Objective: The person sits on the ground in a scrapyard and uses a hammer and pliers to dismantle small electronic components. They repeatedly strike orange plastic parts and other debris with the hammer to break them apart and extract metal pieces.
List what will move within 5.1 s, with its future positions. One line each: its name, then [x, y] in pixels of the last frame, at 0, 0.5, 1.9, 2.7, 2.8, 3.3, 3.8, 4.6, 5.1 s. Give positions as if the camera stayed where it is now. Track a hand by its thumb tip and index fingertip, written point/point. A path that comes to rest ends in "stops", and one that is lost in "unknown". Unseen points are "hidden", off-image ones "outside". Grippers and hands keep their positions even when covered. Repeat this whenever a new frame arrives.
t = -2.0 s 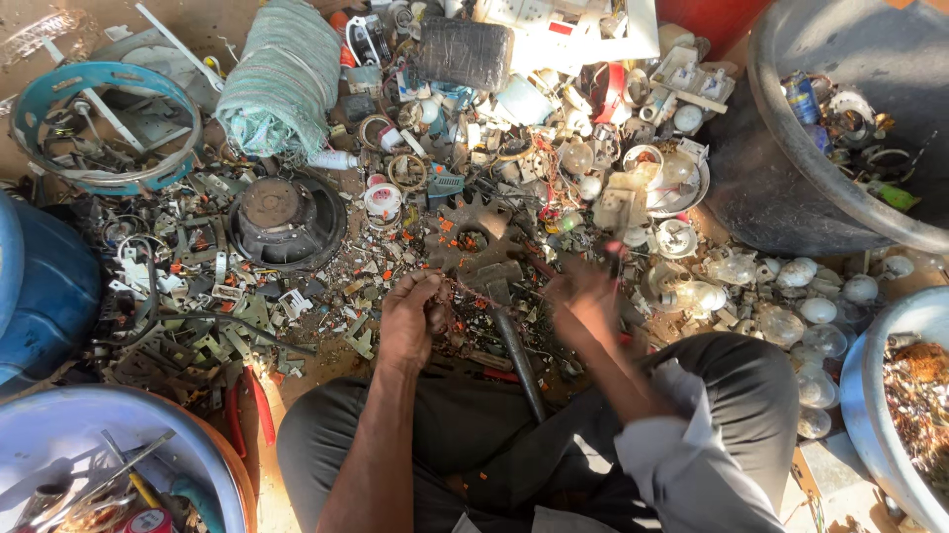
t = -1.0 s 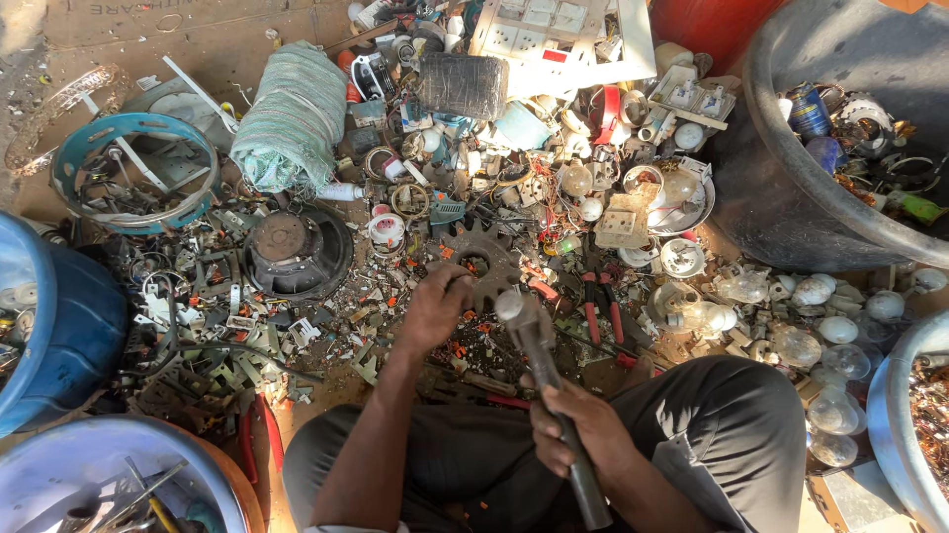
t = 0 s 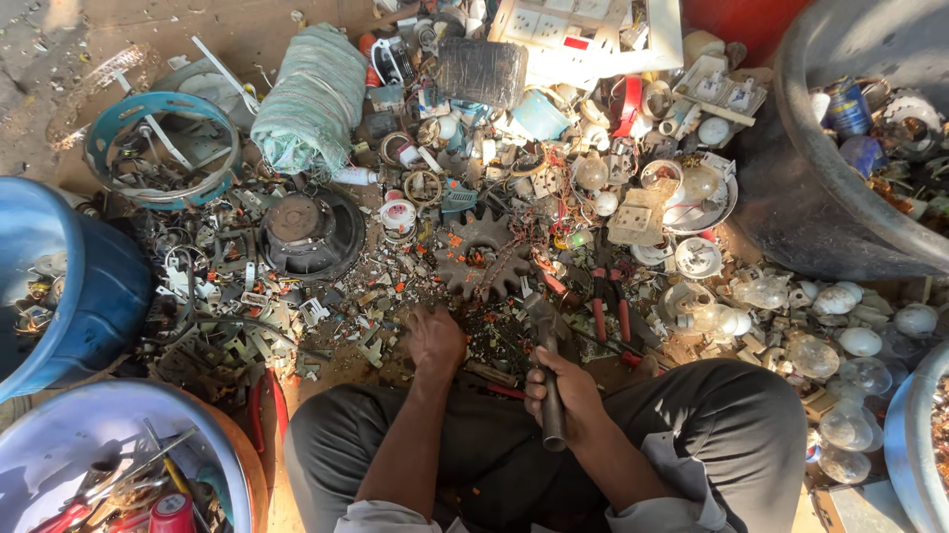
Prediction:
metal hammer with dark handle: [547, 355] [528, 368] [529, 375] [520, 376] [522, 370] [541, 360] [509, 291] [501, 271] [504, 281]
twisted red and copper wire: [486, 275] [461, 298] [484, 307] [489, 262] [489, 260] [498, 257] [477, 274] stops
left hand: [446, 330]/[436, 318] [454, 309]/[460, 309] [458, 338]/[458, 324] [451, 282]/[453, 276] [451, 284]/[453, 279] [455, 287]/[452, 282] [450, 286]/[450, 286] stops
right hand: [543, 348]/[536, 356] [512, 378]/[535, 351] [528, 300]/[527, 284] [508, 343]/[522, 322] [508, 363]/[528, 341] [531, 354]/[537, 357] [499, 323]/[518, 277] [499, 308]/[516, 267] [503, 321]/[520, 281]

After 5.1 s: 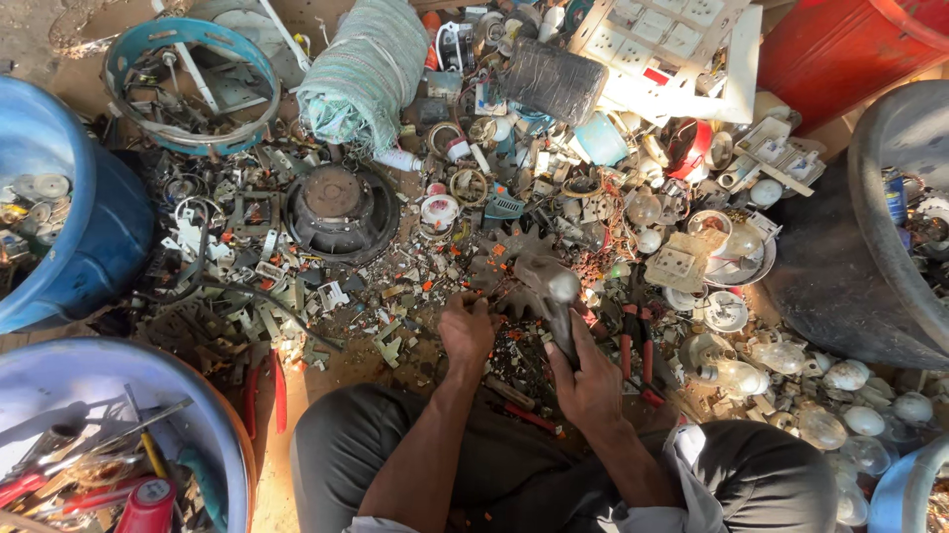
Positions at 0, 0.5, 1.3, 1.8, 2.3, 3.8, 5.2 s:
metal hammer with dark handle: [556, 311] [545, 319] [571, 320] [572, 316] [573, 312] [539, 418] [531, 413]
twisted red and copper wire: [509, 290] [502, 294] [503, 297] [500, 299] [501, 299] [558, 334] [505, 297]
left hand: [481, 304]/[479, 301] [478, 303]/[476, 295] [475, 314]/[474, 309] [466, 316]/[467, 314] [461, 312]/[462, 309] [553, 318]/[572, 328] [496, 301]/[494, 305]
right hand: [548, 352]/[572, 314] [541, 356]/[564, 320] [553, 352]/[569, 320] [560, 352]/[584, 315] [559, 350]/[585, 313] [566, 350]/[553, 350] [529, 381]/[540, 368]

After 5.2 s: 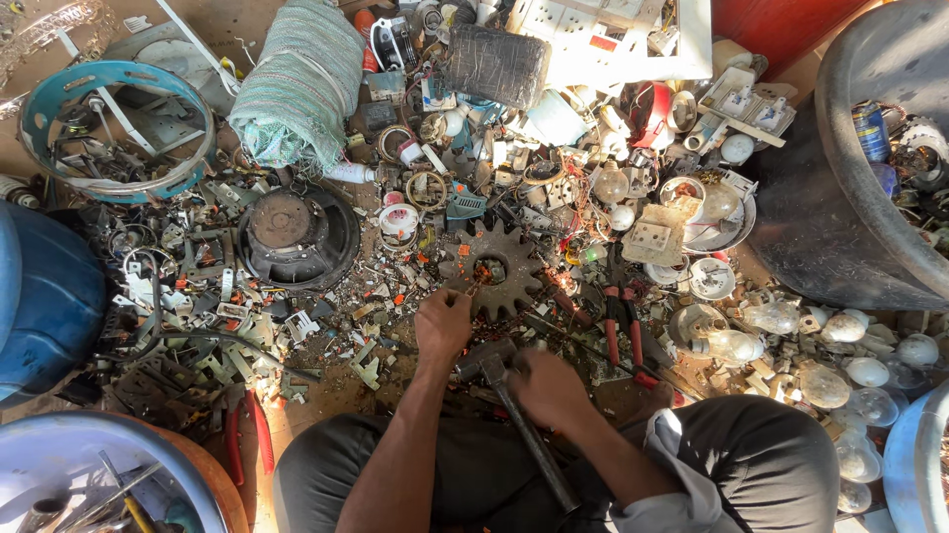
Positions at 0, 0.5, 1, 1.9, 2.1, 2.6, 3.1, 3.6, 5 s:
metal hammer with dark handle: [512, 407] [519, 405] [500, 316] [551, 299] [569, 318] [534, 292] [539, 295] [536, 301] [560, 334]
twisted red and copper wire: [473, 292] [472, 290] [467, 300] [475, 297] [478, 296] [468, 300] [461, 301] [457, 300] [508, 316]
left hand: [464, 297]/[464, 301] [463, 302]/[464, 311] [466, 312]/[463, 314] [463, 309]/[464, 310] [465, 311]/[465, 314] [465, 313]/[462, 316] [461, 311]/[458, 313] [467, 299]/[474, 300] [489, 316]/[496, 312]
right hand: [505, 375]/[516, 360] [503, 400]/[509, 409] [510, 349]/[520, 309] [537, 343]/[551, 302] [542, 352]/[561, 311] [526, 335]/[544, 290] [531, 328]/[547, 292] [529, 328]/[544, 303] [532, 326]/[522, 318]

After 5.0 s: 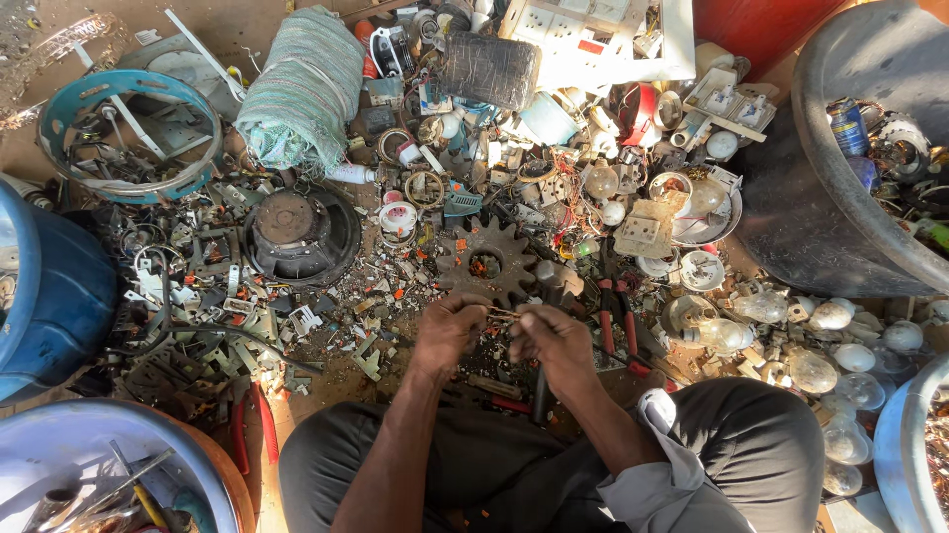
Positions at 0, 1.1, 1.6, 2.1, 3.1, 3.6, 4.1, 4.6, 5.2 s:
metal hammer with dark handle: [547, 329] [547, 329] [547, 329] [567, 320] [542, 318] [567, 303] [502, 309] [509, 297] [514, 290]
twisted red and copper wire: [503, 312] [512, 368] [533, 228] [603, 75] [493, 251] [488, 266] [473, 280] [469, 288] [465, 295]
left hand: [485, 312]/[491, 308] [503, 355]/[519, 364] [521, 173]/[524, 187] outside [456, 314]/[450, 304] [451, 313]/[457, 315] [444, 317]/[454, 321] [443, 319]/[450, 319] [439, 322]/[441, 327]
right hand: [527, 321]/[516, 314] [523, 394]/[516, 381] [555, 372]/[558, 352] [544, 377]/[545, 354] [533, 355]/[565, 313] [559, 317]/[555, 317] [503, 341]/[528, 334] [511, 332]/[532, 338] [515, 320]/[530, 334]

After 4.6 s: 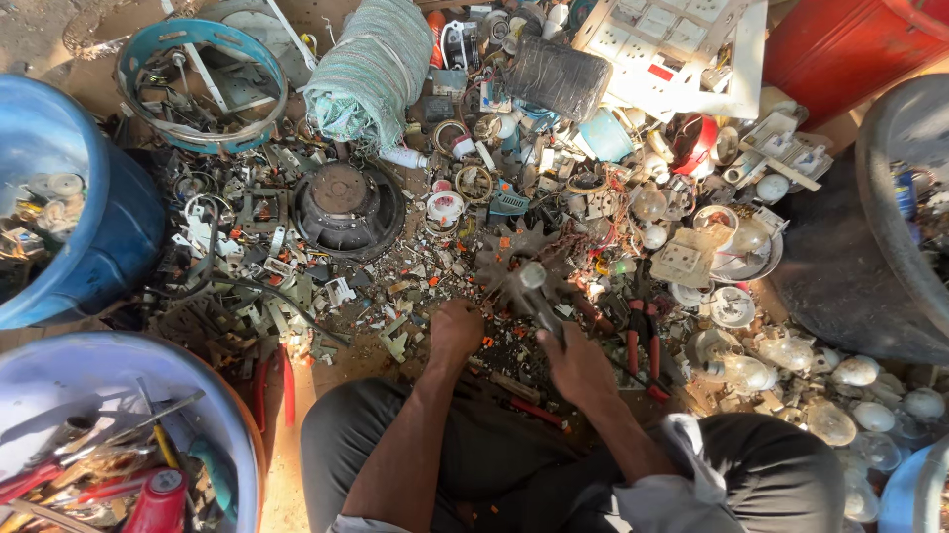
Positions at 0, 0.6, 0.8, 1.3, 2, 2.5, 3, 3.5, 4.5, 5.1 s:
metal hammer with dark handle: [541, 303] [549, 298] [584, 300] [578, 307] [536, 306] [546, 306] [545, 301] [595, 315] [586, 295] [586, 311]
twisted red and copper wire: [501, 289] [495, 295] [500, 299] [498, 299] [486, 303] [483, 305] stops
left hand: [472, 315]/[477, 316] [467, 317]/[467, 322] [467, 322]/[465, 326] [465, 323]/[465, 327] [449, 332]/[442, 335] [451, 330]/[438, 330] [450, 338]/[431, 335] [445, 337]/[429, 335] [436, 342]/[428, 342] [436, 348]/[431, 348]
right hand: [541, 338]/[558, 347] [548, 326]/[559, 342] [575, 332]/[578, 327] [572, 342]/[580, 330] [544, 329]/[559, 338] [555, 329]/[569, 337] [554, 327]/[566, 332] [580, 340]/[580, 329] [580, 330]/[579, 322] [572, 341]/[570, 336]

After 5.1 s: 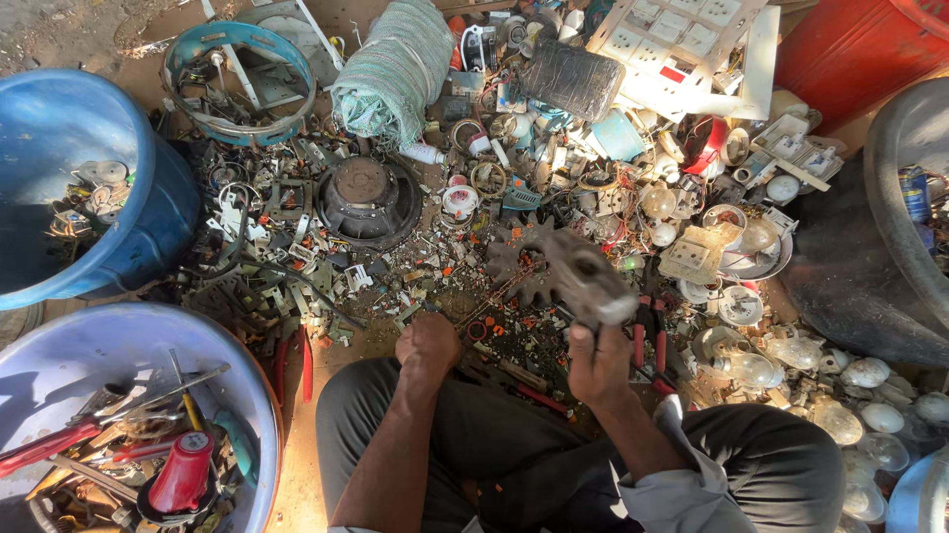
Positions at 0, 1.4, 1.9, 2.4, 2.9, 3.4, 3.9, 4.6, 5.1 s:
metal hammer with dark handle: [590, 299] [563, 290] [570, 294] [573, 298] [560, 300] [570, 299] [564, 299] [568, 293] [554, 303]
twisted red and copper wire: [486, 302] [511, 279] [522, 281] [520, 281] [519, 284] [522, 283] [520, 286] [517, 282] [509, 295]
left hand: [444, 338]/[439, 338] [497, 296]/[488, 291] [493, 303]/[492, 317] [489, 311]/[479, 292] [494, 310]/[500, 301] [496, 321]/[486, 294] [493, 318]/[498, 306] [491, 307]/[488, 308] [492, 314]/[478, 312]
right hand: [576, 329]/[574, 326] [565, 315]/[561, 329] [572, 313]/[560, 324] [573, 309]/[560, 326] [562, 325]/[564, 323] [570, 316]/[564, 324] [565, 318]/[559, 328] [569, 319]/[570, 334] [560, 330]/[572, 342]

